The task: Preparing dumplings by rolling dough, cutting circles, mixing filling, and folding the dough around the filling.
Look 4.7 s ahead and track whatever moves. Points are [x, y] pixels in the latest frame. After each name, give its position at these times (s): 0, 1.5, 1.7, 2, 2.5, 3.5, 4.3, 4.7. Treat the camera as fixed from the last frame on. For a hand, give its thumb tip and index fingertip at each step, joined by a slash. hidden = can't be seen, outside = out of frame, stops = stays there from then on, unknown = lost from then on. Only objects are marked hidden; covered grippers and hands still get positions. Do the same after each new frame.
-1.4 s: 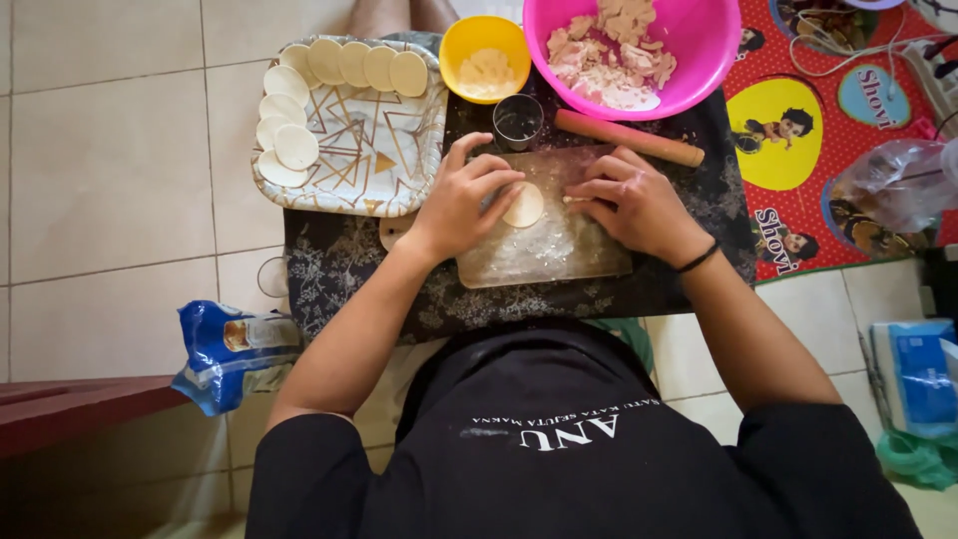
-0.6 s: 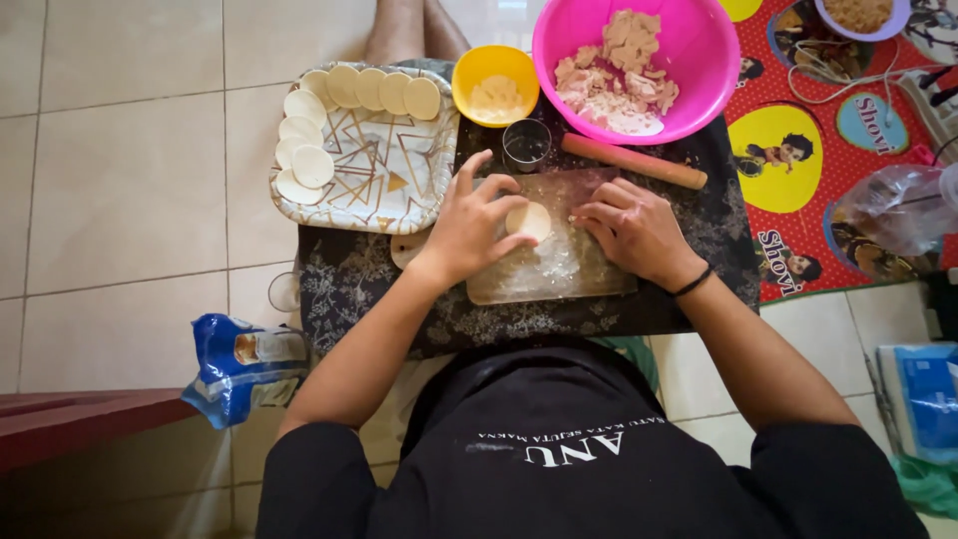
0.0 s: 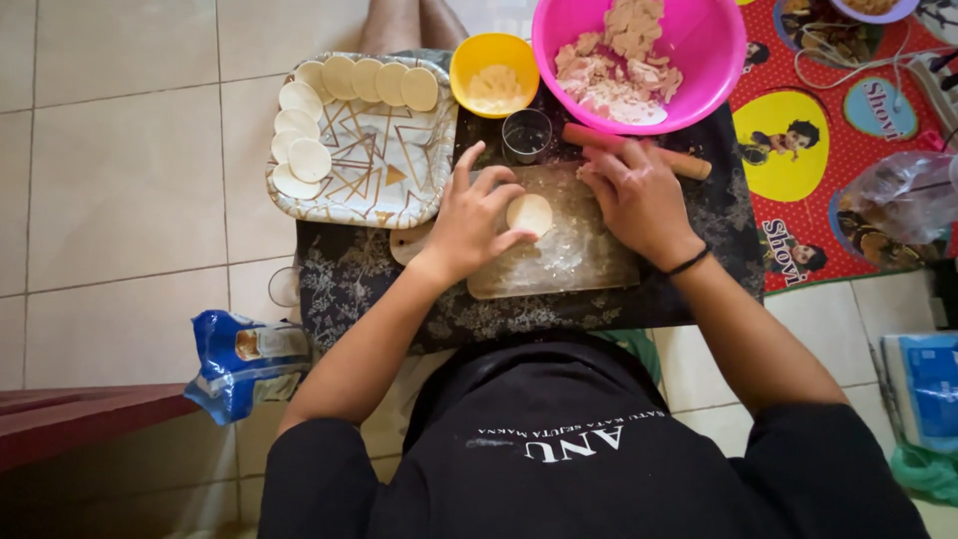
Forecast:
round flat dough wrapper: [530, 216] [523, 225] [520, 220] [511, 217] [392, 145] [293, 113] [318, 67] [318, 67]
left hand: [537, 239]/[522, 193] [527, 242]/[528, 168] [524, 226]/[526, 179] [512, 224]/[512, 206] [389, 146]/[387, 146] [284, 111]/[284, 117] [537, 60]/[543, 44] [577, 71]/[588, 50]
right hand: [583, 175]/[586, 162] [537, 211]/[537, 203] [536, 210]/[537, 201] [533, 221]/[534, 215] [421, 143]/[421, 137] [329, 99]/[324, 94] [628, 68]/[620, 63] [632, 68]/[623, 57]

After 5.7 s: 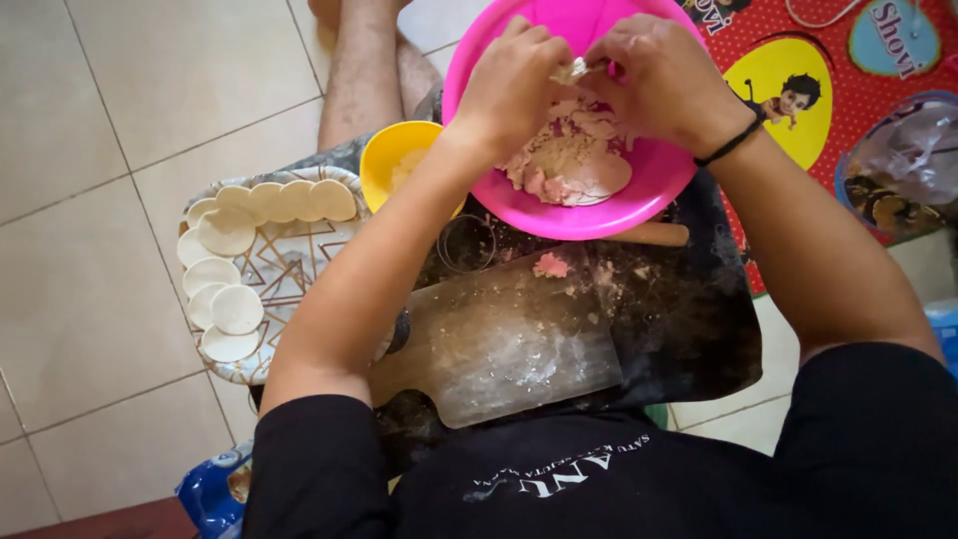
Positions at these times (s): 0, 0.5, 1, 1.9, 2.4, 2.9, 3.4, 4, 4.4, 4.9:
small lump of dough: [573, 70] [562, 50] [552, 58] [558, 102] [542, 79] [556, 90] [558, 87] [558, 104] [546, 120] [541, 94]
left hand: [555, 84]/[562, 66] [552, 69]/[555, 20] [553, 59]/[537, 48] [562, 127]/[563, 92] [560, 134]/[560, 74] [554, 119]/[562, 80] [555, 86]/[555, 79] [547, 117]/[541, 115] [547, 116]/[537, 106] [540, 97]/[526, 89]
right hand: [591, 80]/[596, 64] [581, 146]/[565, 127] [546, 187]/[541, 151] [556, 128]/[562, 89] [546, 133]/[570, 108] [550, 116]/[582, 104] [549, 119]/[572, 95] [549, 126]/[573, 122] [564, 188]/[559, 175] [585, 161]/[575, 154]

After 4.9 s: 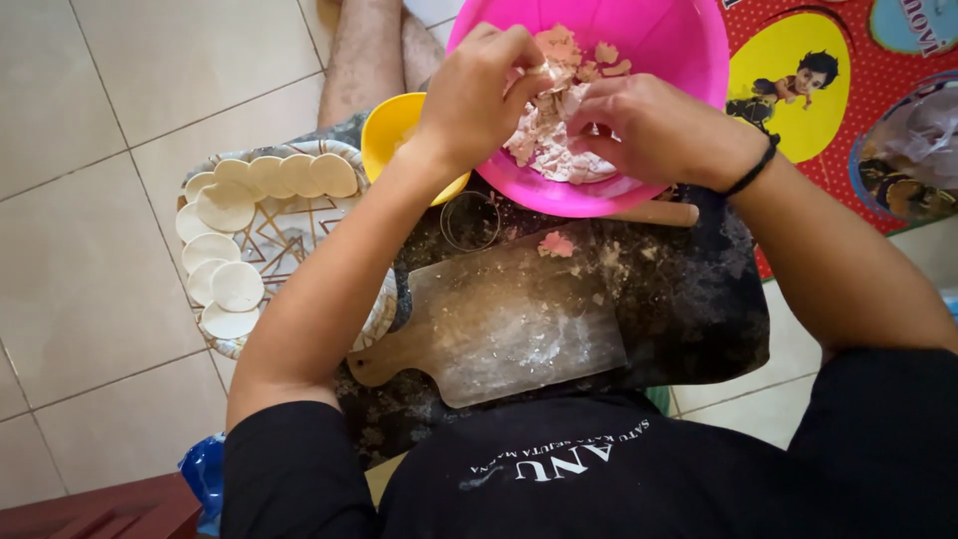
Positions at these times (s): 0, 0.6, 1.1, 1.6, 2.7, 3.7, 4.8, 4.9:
small lump of dough: [545, 75] [578, 98] [578, 91] [572, 94] [580, 221] [529, 273] [531, 286] [532, 286]
left hand: [543, 78]/[529, 69] [565, 122]/[575, 97] [553, 112]/[563, 93] [556, 111]/[558, 85] [578, 233]/[571, 207] [526, 273]/[524, 255] [530, 283]/[532, 276] [529, 278]/[531, 271]
right hand: [590, 145]/[580, 138] [600, 93]/[586, 80] [606, 94]/[592, 76] [596, 106]/[589, 90] [602, 208]/[585, 208] [533, 294]/[526, 262] [521, 304]/[531, 293] [521, 304]/[535, 298]

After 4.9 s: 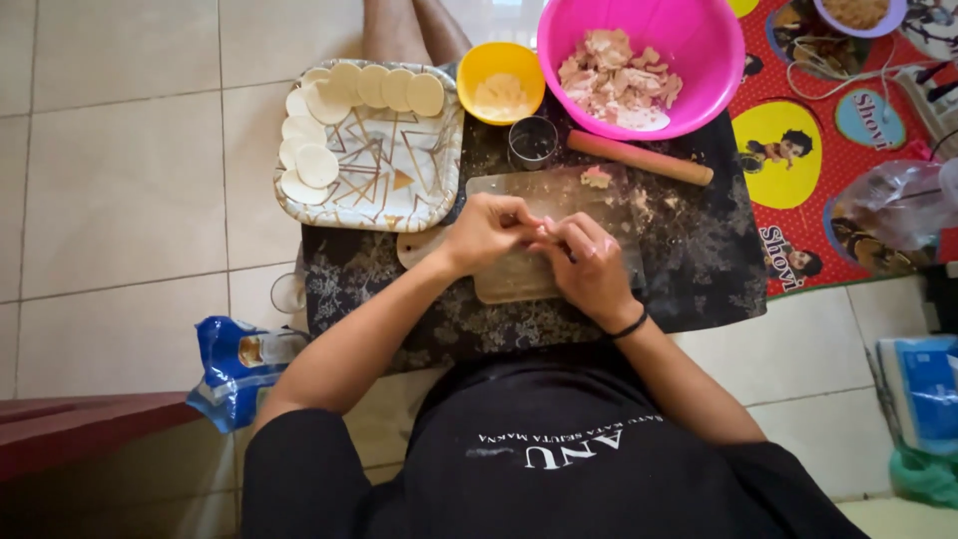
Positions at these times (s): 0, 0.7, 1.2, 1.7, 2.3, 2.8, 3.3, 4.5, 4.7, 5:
small lump of dough: [543, 229] hidden hidden [540, 233] [573, 192] [554, 207] [552, 212] [560, 225] [568, 214] [584, 211]
left hand: [541, 227]/[545, 218] [554, 219]/[560, 200] [550, 219]/[553, 220] [557, 235]/[555, 201] [570, 232]/[562, 183] [563, 211]/[562, 183] [563, 208]/[564, 199] [574, 250]/[569, 187] [576, 253]/[571, 185] [549, 216]/[563, 176]
right hand: [531, 241]/[545, 236] [541, 221]/[542, 208] [538, 237]/[539, 209] [539, 238]/[533, 230] [600, 182]/[560, 165] [556, 210]/[543, 182] [560, 210]/[543, 190] [563, 212]/[549, 223] [575, 199]/[554, 214] [558, 212]/[557, 211]

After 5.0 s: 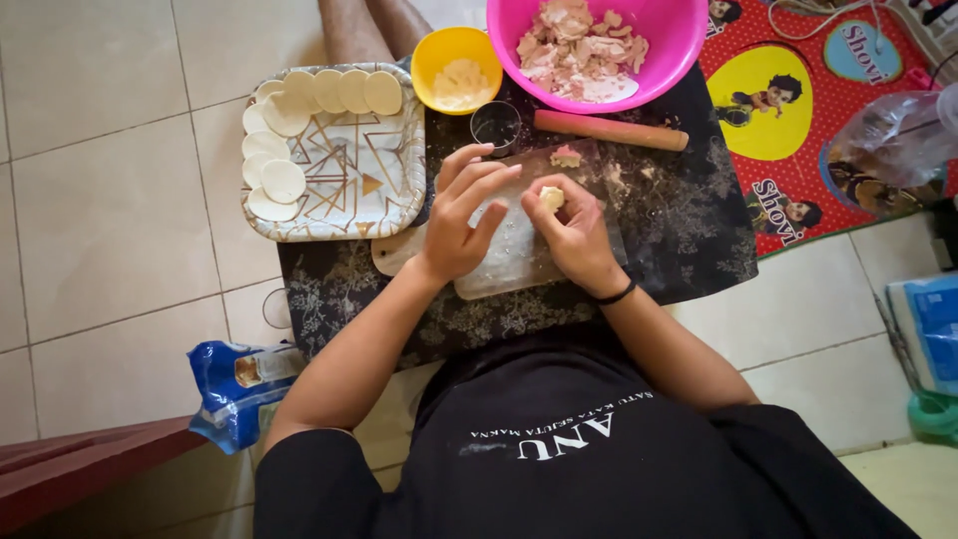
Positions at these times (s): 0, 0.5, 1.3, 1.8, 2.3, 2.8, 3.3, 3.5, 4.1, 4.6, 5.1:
small lump of dough: [551, 198] [527, 215] [521, 216] [522, 212] [521, 214] [543, 191] [529, 200] [536, 198] [526, 195] [518, 203] [511, 193]
left hand: [510, 208]/[522, 165] [503, 194]/[522, 172] [495, 193]/[518, 174] [496, 191]/[518, 173] [490, 186]/[513, 168] [489, 186]/[511, 168] [494, 189]/[512, 170] [496, 190]/[514, 170] [539, 228]/[527, 176] [517, 197]/[524, 183] [518, 201]/[514, 175]
right hand: [525, 201]/[524, 200] [518, 212]/[514, 222] [515, 218]/[509, 223] [528, 196]/[498, 189] [526, 203]/[508, 202] [569, 170]/[527, 165] [543, 186]/[524, 184] [551, 187]/[532, 166] [559, 183]/[522, 157] [516, 207]/[507, 184] [522, 206]/[510, 198]

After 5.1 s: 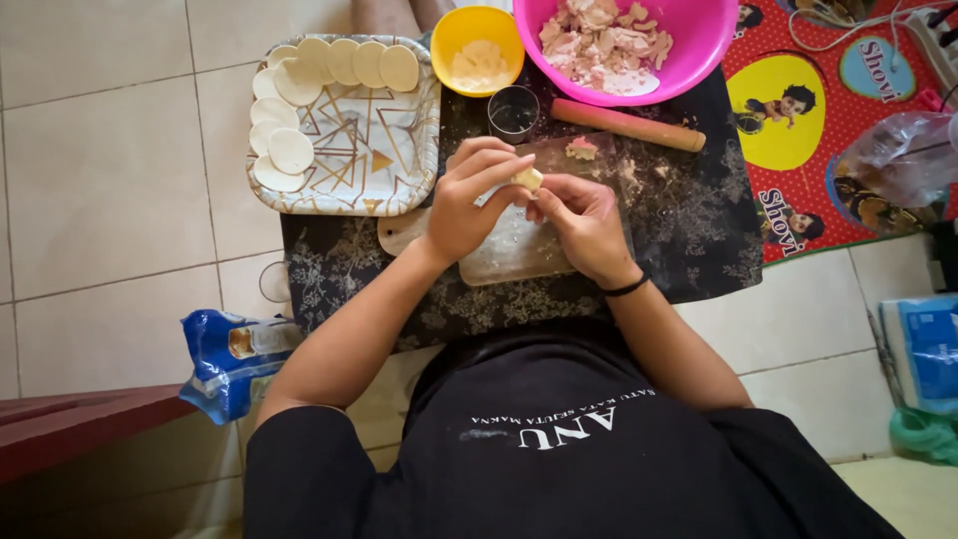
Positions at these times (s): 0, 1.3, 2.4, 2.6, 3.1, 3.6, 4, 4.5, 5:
small lump of dough: [527, 178] [534, 198] [528, 200] [527, 204] [542, 204] [544, 198] [534, 189] [545, 185] [533, 176]
left hand: [535, 186]/[533, 159] [540, 207]/[539, 187] [545, 212]/[545, 184] [542, 209]/[544, 186] [546, 205]/[549, 194] [549, 201]/[548, 190] [547, 201]/[541, 174] [540, 202]/[533, 172] [531, 184]/[526, 164]
right hand: [536, 192]/[524, 183] [540, 186]/[536, 195] [539, 194]/[525, 189] [527, 201]/[511, 200] [525, 208]/[522, 211] [529, 194]/[523, 207] [542, 188]/[526, 183] [549, 183]/[549, 163] [531, 199]/[544, 154]

